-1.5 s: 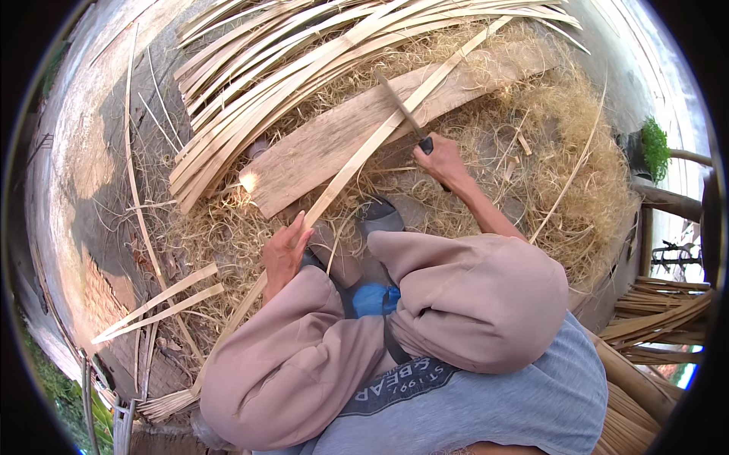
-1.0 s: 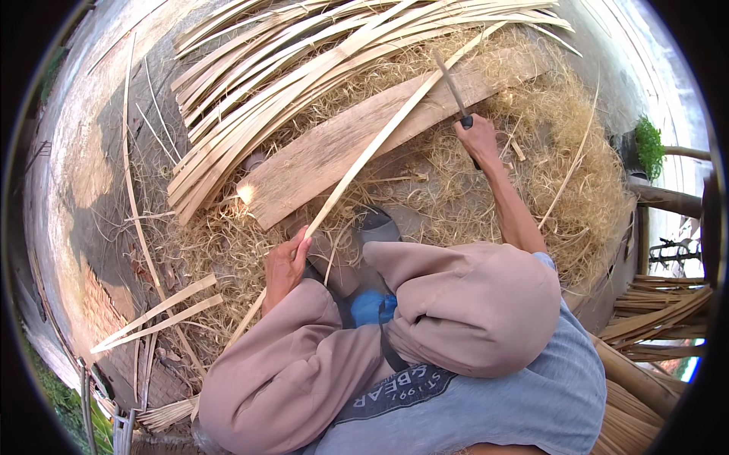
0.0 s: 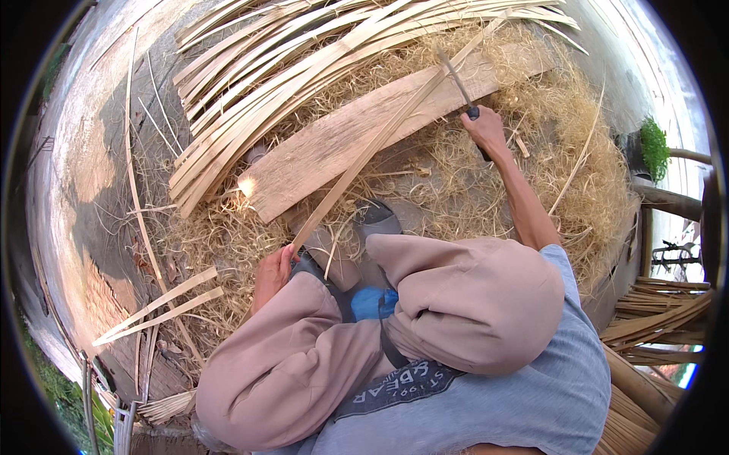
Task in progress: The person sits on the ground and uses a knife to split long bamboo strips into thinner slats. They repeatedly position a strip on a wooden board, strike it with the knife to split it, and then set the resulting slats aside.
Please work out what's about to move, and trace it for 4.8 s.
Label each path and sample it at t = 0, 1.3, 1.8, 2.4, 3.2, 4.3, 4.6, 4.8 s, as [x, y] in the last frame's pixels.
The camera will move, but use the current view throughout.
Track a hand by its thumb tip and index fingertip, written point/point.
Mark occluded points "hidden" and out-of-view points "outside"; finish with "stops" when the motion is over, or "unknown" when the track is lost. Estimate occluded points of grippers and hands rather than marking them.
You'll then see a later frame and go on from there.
black-handled knife: [464, 92] [359, 210] [409, 133] [379, 148] [427, 124] [449, 112] [449, 104] [449, 104]
long flat bamboo strip: [322, 208] [329, 209] [330, 197] [331, 195] [318, 210] [315, 214] stops
left hand: [291, 251]/[294, 264] [313, 218]/[316, 249] [314, 213]/[320, 235] [319, 212]/[318, 236] [241, 317]/[245, 325] [245, 296]/[247, 319] [246, 299]/[245, 319] [248, 303]/[247, 321]
right hand: [463, 113]/[474, 122] [392, 223]/[398, 211] [424, 156]/[436, 156] [394, 179]/[408, 177] [436, 156]/[447, 157] [451, 142]/[462, 142] [452, 130]/[462, 131] [456, 131]/[468, 133]

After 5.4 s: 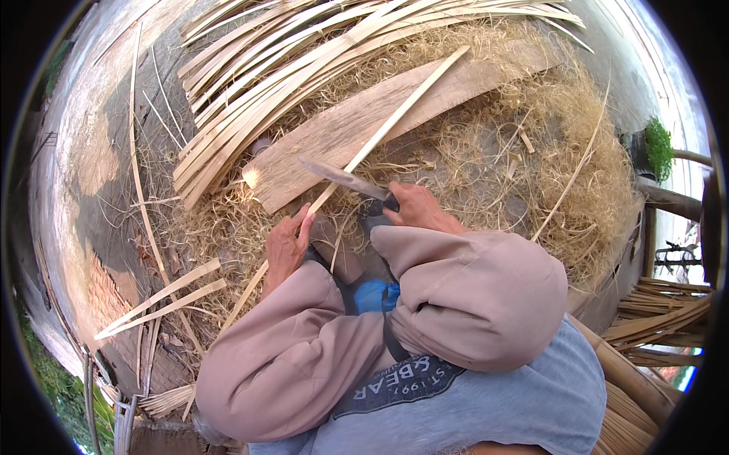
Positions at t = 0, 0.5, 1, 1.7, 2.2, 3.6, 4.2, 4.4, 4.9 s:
black-handled knife: [359, 185] [454, 84] [445, 101] [388, 132] [482, 87] [410, 140] [452, 105] [434, 107] [345, 205]
long flat bamboo strip: [314, 208] [313, 211] [300, 224] [302, 228] [291, 244] [292, 229] [291, 233] [287, 236] [311, 199]
left hand: [311, 221]/[308, 210] [311, 218]/[309, 208] [286, 244]/[290, 244] [292, 238]/[294, 249] [270, 270]/[271, 279] [265, 260]/[267, 273] [262, 263]/[265, 283] [264, 260]/[266, 276] [306, 213]/[301, 201]
right hand: [385, 210]/[397, 197] [459, 112]/[470, 113] [449, 129]/[459, 133] [415, 152]/[428, 147] [476, 107]/[485, 113] [437, 157]/[451, 151] [455, 131]/[469, 133] [448, 134]/[462, 133] [382, 217]/[393, 202]

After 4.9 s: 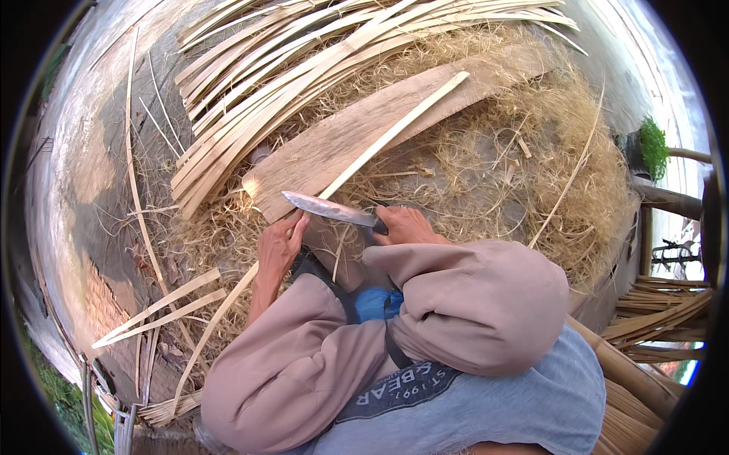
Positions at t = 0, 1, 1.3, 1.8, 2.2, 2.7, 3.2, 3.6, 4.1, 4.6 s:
black-handled knife: [344, 214] [426, 130] [421, 136] [443, 120] [404, 145] [441, 113] [465, 107] [416, 124] [430, 120] [437, 124]
long flat bamboo strip: [310, 208] [284, 247] [305, 219] [304, 226] [302, 223] [305, 225] [306, 232] stops
left hand: [305, 222]/[299, 211] [286, 264]/[274, 243] [321, 214]/[310, 199] [316, 222]/[308, 209] [312, 216]/[307, 216] [314, 215]/[315, 219] [319, 226]/[311, 234] [316, 232]/[305, 240] [320, 230]/[308, 239] [321, 229]/[309, 238]
right hand: [381, 224]/[392, 210] [430, 163]/[442, 163] [434, 168]/[447, 161] [441, 151]/[454, 150] [419, 176]/[431, 171] [445, 145]/[456, 148] [461, 135]/[469, 143] [425, 158]/[437, 156] [433, 156]/[446, 152] [436, 155]/[448, 157]

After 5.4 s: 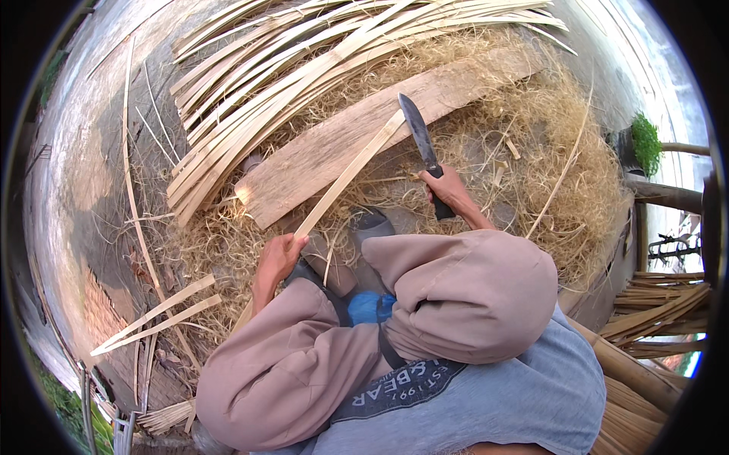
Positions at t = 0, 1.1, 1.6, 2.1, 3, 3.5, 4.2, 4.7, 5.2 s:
black-handled knife: [425, 148] [393, 154] [397, 133] [344, 201] [373, 159] [432, 118] [400, 162] [406, 133] [398, 156]
long flat bamboo strip: [296, 240] [275, 256] [297, 222] [309, 215] [305, 222] stops
left hand: [307, 238]/[294, 252] [259, 298]/[249, 288] [301, 229]/[292, 221] [310, 215]/[301, 242] [298, 237]/[289, 263] [290, 242]/[281, 269] [284, 244]/[276, 269] [300, 231]/[290, 256] [311, 223]/[300, 248]
right hand: [419, 174]/[425, 182] [391, 180]/[401, 185] [406, 162]/[418, 157] [371, 221]/[389, 210] [395, 183]/[410, 182] [431, 146]/[441, 151] [400, 192]/[407, 196] [412, 165]/[425, 162] [418, 194]/[426, 183]

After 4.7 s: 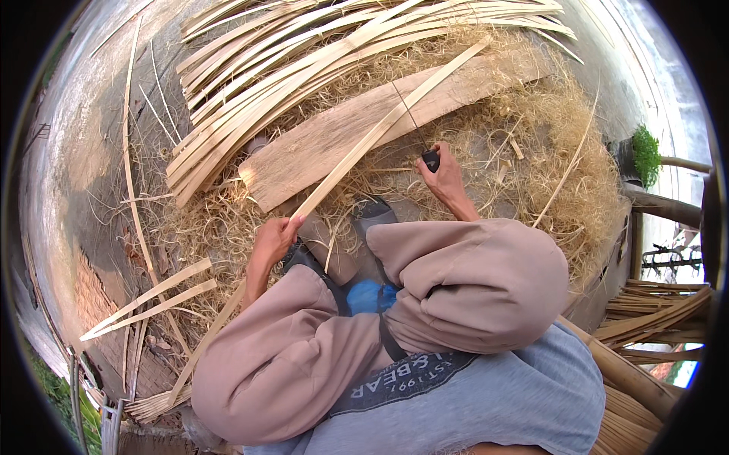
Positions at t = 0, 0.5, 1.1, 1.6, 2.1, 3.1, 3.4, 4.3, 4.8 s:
black-handled knife: [415, 125] [404, 148] [391, 169] [461, 102] [427, 134] [496, 102] stops
long flat bamboo strip: [308, 206] [310, 206] [309, 209] [306, 205] [305, 211] [228, 275] [203, 284] [177, 306] [177, 304]
left hand: [302, 217]/[290, 242] [314, 209]/[301, 235] [309, 211]/[297, 236] [300, 220]/[293, 233] [293, 227]/[286, 228] [168, 334]/[154, 313] [146, 340]/[124, 327] [222, 279]/[223, 272] [281, 246]/[279, 234]
right hand: [418, 158]/[430, 155] [421, 187]/[430, 177] [416, 191]/[425, 181] [456, 132]/[467, 133] [445, 164]/[454, 158] [442, 92]/[445, 78] [354, 178]/[385, 174] [320, 238]/[332, 229] [301, 234]/[308, 233]

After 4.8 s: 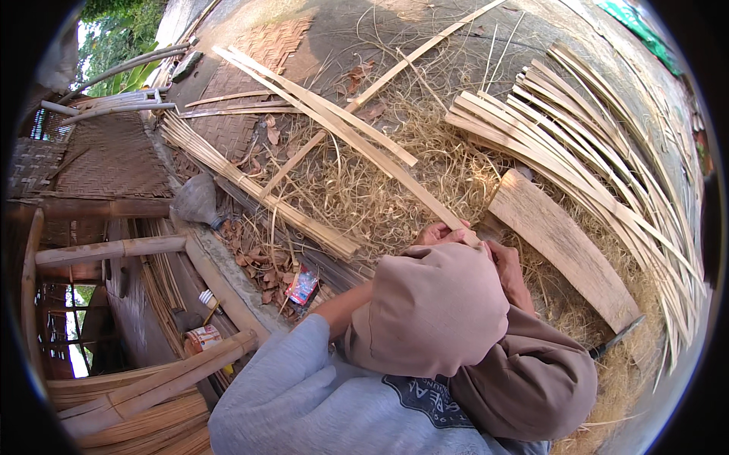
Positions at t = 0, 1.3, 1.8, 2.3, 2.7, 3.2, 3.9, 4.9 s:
black-handled knife: [613, 340] [613, 340] [609, 341] [558, 413] [604, 332] [516, 279] [568, 290] [581, 294]
long flat bamboo strip: [367, 150] [328, 111] stops
long flat bamboo strip: [589, 187] [589, 187] [596, 195] [610, 210] [571, 273] [569, 275] [569, 276] [560, 265]
left hand: [460, 232]/[464, 225] [464, 131]/[465, 115] [463, 134]/[468, 125] [512, 176]/[502, 163] [482, 238]/[466, 236] [499, 245]/[476, 242] [398, 212]/[376, 215] [419, 209]/[400, 208]
right hand: [480, 247]/[479, 251] [601, 323]/[614, 329] [596, 345]/[598, 352] [564, 415]/[557, 409] [582, 342]/[589, 350] [520, 302]/[525, 315] [569, 309]/[559, 328] [584, 314]/[575, 331]

